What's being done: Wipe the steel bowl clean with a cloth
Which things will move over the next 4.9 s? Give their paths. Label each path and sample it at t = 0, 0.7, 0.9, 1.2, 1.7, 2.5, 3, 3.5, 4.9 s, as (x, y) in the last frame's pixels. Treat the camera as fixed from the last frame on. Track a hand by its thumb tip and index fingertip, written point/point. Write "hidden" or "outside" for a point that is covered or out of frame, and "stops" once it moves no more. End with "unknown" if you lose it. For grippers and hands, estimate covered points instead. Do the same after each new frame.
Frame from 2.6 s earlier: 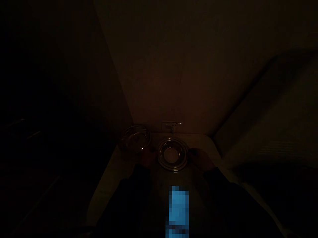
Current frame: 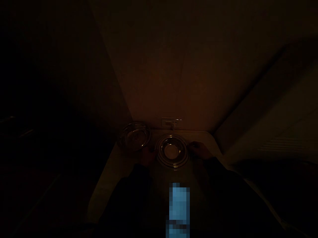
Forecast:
stack of small steel bowls: (172, 151) (172, 151) (172, 151) (173, 151) (174, 151) (197, 142) (199, 141) stops
left hand: (158, 149)/(157, 148) (158, 151)/(157, 150) (158, 150)/(157, 148) (158, 150)/(157, 149) (159, 150)/(158, 147) (186, 142)/(183, 140) (189, 141)/(187, 139) (189, 139)/(188, 138) unknown

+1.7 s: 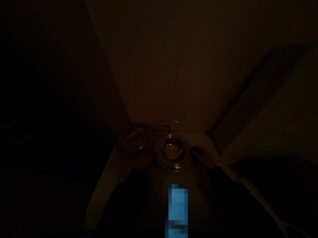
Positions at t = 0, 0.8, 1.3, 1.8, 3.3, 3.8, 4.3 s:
stack of small steel bowls: (172, 153) (193, 144) (196, 142) (196, 141) (196, 138) stops
dark green cloth: hidden hidden hidden hidden hidden (133, 204) (132, 196)
left hand: (157, 152)/(156, 149) (183, 143)/(181, 141) (186, 142)/(185, 141) (187, 141)/(186, 140) unknown
right hand: (188, 149)/(187, 147) (208, 142)/(208, 141) (211, 140)/(210, 138) (210, 137)/(211, 134) (155, 182)/(151, 172) (143, 194)/(143, 185) (140, 165)/(139, 159)

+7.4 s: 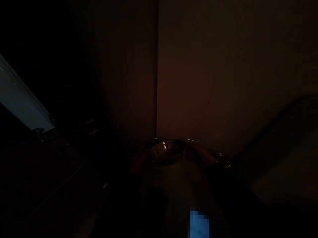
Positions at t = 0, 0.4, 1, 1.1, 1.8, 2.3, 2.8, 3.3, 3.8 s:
wide steel bowl: (166, 151) (186, 161) (196, 180) (197, 179) (194, 173) stops
dark green cloth: (156, 204) (156, 204) (156, 204) (156, 204) (156, 204) (157, 208) (172, 194) (185, 188) (187, 191)
right hand: (185, 142)/(183, 146) (204, 160)/(203, 161) (210, 180)/(207, 182) (210, 180)/(207, 181) (217, 178)/(215, 176) (187, 191)/(181, 187) (179, 191)/(175, 185) (201, 178)/(198, 170) (196, 193)/(187, 181)

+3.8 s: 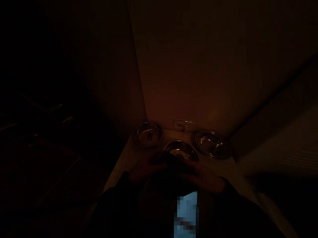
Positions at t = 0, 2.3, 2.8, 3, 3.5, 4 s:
wide steel bowl: (181, 153) (181, 153) (181, 153) (181, 153) (177, 157) (175, 157)
dark green cloth: (170, 173) (191, 165) (189, 170) (198, 161) (197, 154) (175, 160)
left hand: (167, 162)/(165, 153) (195, 188)/(192, 170) (179, 166)/(172, 157) (162, 155)/(160, 156) (164, 152)/(165, 151) (163, 153)/(164, 151)

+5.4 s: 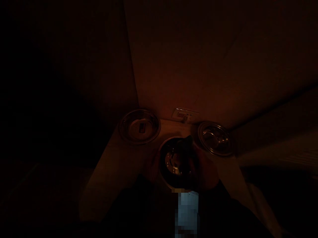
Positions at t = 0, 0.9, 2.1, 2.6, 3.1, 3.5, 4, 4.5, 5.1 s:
dark green cloth: (185, 157) (172, 162) (175, 160) (176, 162) (174, 163) (174, 168) (174, 161) (173, 166) (174, 160)
right hand: (189, 157)/(186, 146) (173, 162)/(167, 154) (173, 158)/(172, 152) (173, 159)/(171, 151) (173, 159)/(170, 153) (173, 167)/(167, 164) (172, 158)/(170, 152) (173, 169)/(167, 166) (169, 159)/(166, 155)

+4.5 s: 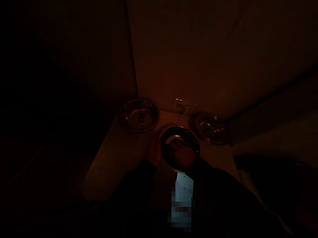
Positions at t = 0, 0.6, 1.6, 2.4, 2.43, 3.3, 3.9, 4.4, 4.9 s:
right hand: (171, 155)/(165, 153) (167, 147)/(164, 143) (171, 156)/(165, 155) (169, 153)/(165, 152) (169, 151)/(164, 150) (169, 151)/(164, 149) (169, 148)/(164, 146) (170, 149)/(165, 147) (174, 153)/(168, 152)

